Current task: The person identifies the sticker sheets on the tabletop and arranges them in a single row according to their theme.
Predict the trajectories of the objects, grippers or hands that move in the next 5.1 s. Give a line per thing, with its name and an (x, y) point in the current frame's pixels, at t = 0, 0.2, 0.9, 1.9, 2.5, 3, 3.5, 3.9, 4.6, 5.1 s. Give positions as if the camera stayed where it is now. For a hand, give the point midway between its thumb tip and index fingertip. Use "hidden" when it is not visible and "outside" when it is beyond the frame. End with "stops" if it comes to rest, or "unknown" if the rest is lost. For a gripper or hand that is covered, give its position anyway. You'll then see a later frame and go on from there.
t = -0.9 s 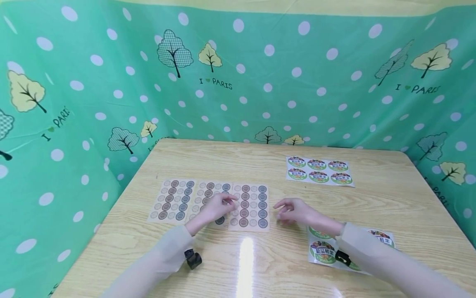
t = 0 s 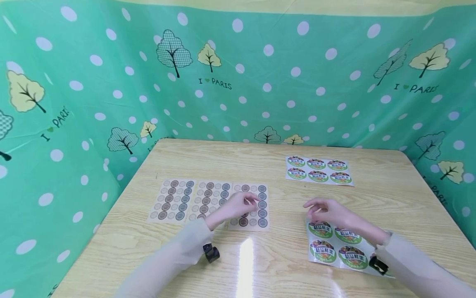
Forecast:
left hand: (256, 206) (262, 207) (283, 211) (309, 220) (316, 222) (316, 224) (316, 226) (315, 229) (318, 226) (317, 223)
right hand: (306, 213) (314, 215) (341, 218) (373, 228) (380, 235) (380, 238) (380, 241) (379, 243) (377, 241) (376, 235)

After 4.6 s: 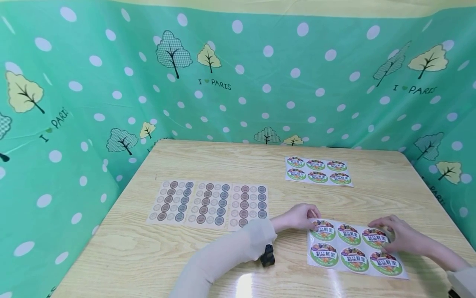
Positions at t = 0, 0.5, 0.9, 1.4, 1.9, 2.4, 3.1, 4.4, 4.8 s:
white sheet of six oval fruit stickers: (352, 247) (351, 245) (343, 238) (328, 226) (318, 221) (312, 217) stops
left hand: (317, 227) (317, 224) (308, 218) (293, 207) (284, 202) (279, 199) (276, 198) (275, 200) (277, 193)
right hand: (376, 242) (376, 235) (370, 225) (354, 213) (343, 207) (337, 204) (333, 201) (333, 201) (335, 196)

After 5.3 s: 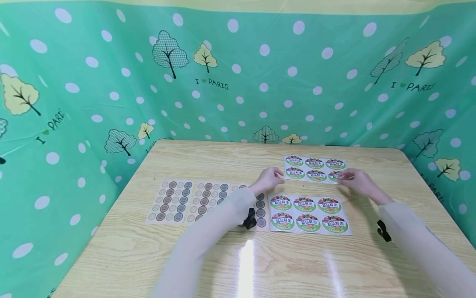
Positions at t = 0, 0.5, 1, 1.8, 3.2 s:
right hand: (339, 180) (343, 168) (344, 167) (342, 170) (349, 168)

